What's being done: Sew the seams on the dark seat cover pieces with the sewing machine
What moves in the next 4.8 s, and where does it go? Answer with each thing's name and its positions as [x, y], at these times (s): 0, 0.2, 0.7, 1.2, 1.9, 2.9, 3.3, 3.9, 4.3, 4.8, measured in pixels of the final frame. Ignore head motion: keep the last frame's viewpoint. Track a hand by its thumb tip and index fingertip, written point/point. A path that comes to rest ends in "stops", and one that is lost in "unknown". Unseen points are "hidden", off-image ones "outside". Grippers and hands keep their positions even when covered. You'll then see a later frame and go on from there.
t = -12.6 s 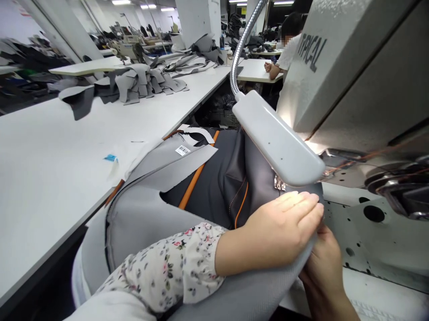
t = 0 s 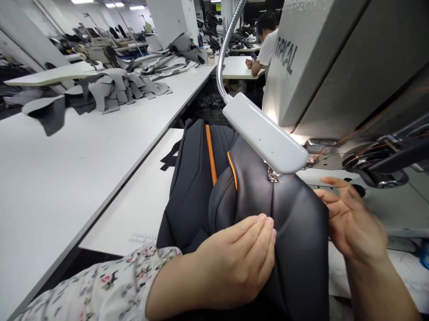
dark seat cover with orange stripe: [235, 203] [236, 202] [236, 196] [234, 181] [233, 225] [231, 248] [231, 249] [239, 245] [240, 235] [236, 223]
left hand: [265, 259]/[277, 236] [269, 261]/[279, 239] [267, 246]/[273, 231] [266, 217]/[274, 209] [260, 194]/[277, 195] [231, 215]/[271, 217] [260, 215]/[252, 223] [257, 216]/[273, 214] [255, 204]/[274, 208] [248, 196]/[272, 202]
right hand: [332, 185]/[307, 176] [301, 198]/[289, 189] [300, 189]/[291, 179] [300, 176]/[296, 169] [294, 166]/[289, 164] outside/[245, 254] [302, 283]/[300, 259] [306, 243]/[281, 222] [304, 229]/[279, 211] [301, 208]/[279, 196]

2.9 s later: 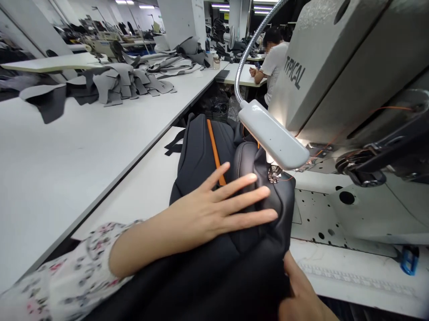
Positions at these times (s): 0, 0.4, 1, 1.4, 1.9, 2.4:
dark seat cover with orange stripe: [231, 241] [232, 242] [239, 239] [239, 230] [236, 219] [234, 221]
left hand: [233, 209]/[270, 213] [260, 212]/[252, 219] [257, 213]/[271, 213] [255, 202]/[273, 206] [248, 195]/[271, 202] [252, 197]/[270, 206]
right hand: [272, 309]/[243, 250] [295, 278]/[294, 253] [300, 241]/[278, 220] [299, 227]/[277, 210] [297, 208]/[278, 196] [296, 194]/[279, 185]

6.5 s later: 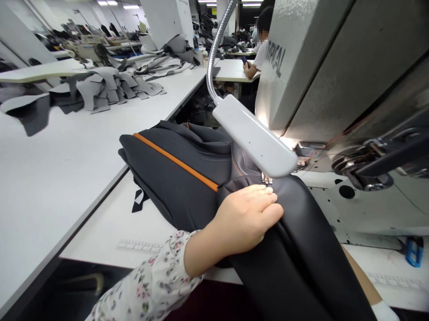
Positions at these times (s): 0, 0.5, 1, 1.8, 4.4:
dark seat cover with orange stripe: [228, 183] [227, 184] [227, 196] [228, 194] [223, 179]
left hand: [270, 208]/[272, 217] [253, 219]/[271, 222] [283, 243]/[289, 244] [239, 270]/[249, 267] [255, 239]/[246, 245]

